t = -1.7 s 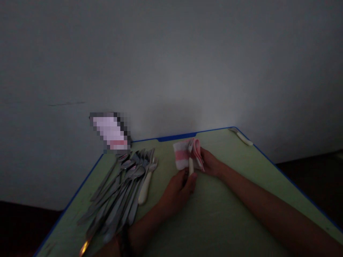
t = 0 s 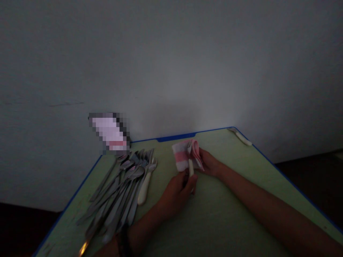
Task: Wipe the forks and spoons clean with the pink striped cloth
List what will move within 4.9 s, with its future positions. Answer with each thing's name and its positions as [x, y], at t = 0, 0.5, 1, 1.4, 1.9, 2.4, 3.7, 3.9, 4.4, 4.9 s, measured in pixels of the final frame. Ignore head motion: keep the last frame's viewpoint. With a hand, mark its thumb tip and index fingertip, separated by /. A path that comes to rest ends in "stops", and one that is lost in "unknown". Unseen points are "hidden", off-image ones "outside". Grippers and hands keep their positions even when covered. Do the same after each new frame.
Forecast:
small fork with cream handle: [191, 166] [191, 166] [191, 166] [191, 166] [191, 165] [192, 166] [184, 163] [186, 163] [187, 165] [188, 167]
left hand: [196, 176]/[195, 185] [196, 176]/[194, 185] [196, 176]/[195, 186] [196, 176]/[194, 186] [196, 176]/[195, 186] [197, 176]/[195, 187] [191, 170]/[191, 177] [192, 172]/[193, 175] unknown
right hand: [190, 146]/[185, 153] [191, 147]/[186, 154] [191, 146]/[186, 154] [191, 146]/[187, 155] [191, 147]/[184, 154] [190, 146]/[185, 154] [191, 146]/[181, 148] [192, 144]/[181, 147] [192, 144]/[182, 148] [191, 144]/[182, 151]

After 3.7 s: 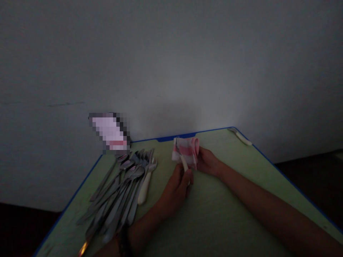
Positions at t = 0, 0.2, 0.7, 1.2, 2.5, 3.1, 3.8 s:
small fork with cream handle: [184, 163] [186, 163] [187, 164] [188, 166] [190, 167] stops

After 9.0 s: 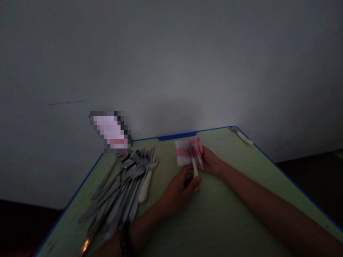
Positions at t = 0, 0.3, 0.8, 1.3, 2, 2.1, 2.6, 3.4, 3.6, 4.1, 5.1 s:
left hand: [200, 178]/[200, 170] [200, 178]/[200, 171] [197, 175]/[197, 168] [195, 172]/[196, 167] [196, 173]/[197, 169] [197, 173]/[197, 168] [198, 174]/[198, 171] [199, 176]/[199, 172] [199, 176]/[199, 171] [198, 176]/[198, 172] [195, 172]/[196, 172]
right hand: [193, 144]/[186, 149] [192, 144]/[185, 149] [196, 140]/[184, 145] [198, 138]/[185, 145] [194, 143]/[186, 145] [194, 143]/[186, 145] [194, 144]/[187, 148] [194, 144]/[189, 148] [194, 144]/[188, 148] [194, 143]/[188, 146] [202, 136]/[187, 143]

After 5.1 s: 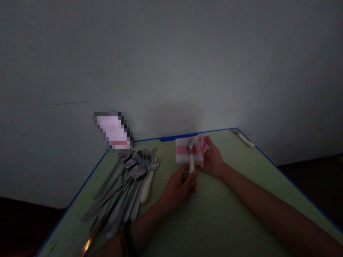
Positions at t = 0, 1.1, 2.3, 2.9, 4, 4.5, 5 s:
small fork with cream handle: [192, 163] [193, 164] [192, 167] [192, 169] [190, 163] [190, 160] [187, 157]
left hand: [197, 173]/[197, 173] [199, 175]/[197, 184] [201, 179]/[198, 182] [201, 178]/[198, 181] [197, 174]/[196, 180] [194, 169]/[195, 171] [193, 169]/[193, 171]
right hand: [204, 138]/[189, 145] [194, 147]/[192, 153] [192, 151]/[191, 153] [192, 149]/[189, 152] [195, 144]/[193, 148] [197, 141]/[194, 146] [198, 141]/[190, 145]

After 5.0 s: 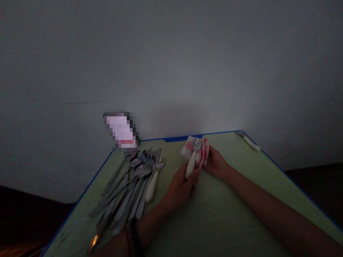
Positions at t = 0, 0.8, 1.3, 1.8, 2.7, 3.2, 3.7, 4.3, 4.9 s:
small fork with cream handle: [192, 158] [199, 165] [199, 165] [196, 162] stops
pink and white striped cloth: [195, 151] [199, 157] [199, 156] [197, 154] stops
left hand: [199, 170]/[198, 173] [203, 179]/[203, 185] [203, 178]/[205, 179] [200, 173]/[200, 169] [200, 175]/[202, 174] stops
right hand: [203, 142]/[195, 147] [197, 152]/[196, 151] [197, 148]/[196, 150] [201, 147]/[196, 147] [200, 149]/[196, 151] [200, 148]/[196, 152] [200, 148]/[196, 151] [198, 149]/[195, 151] [202, 143]/[195, 149]

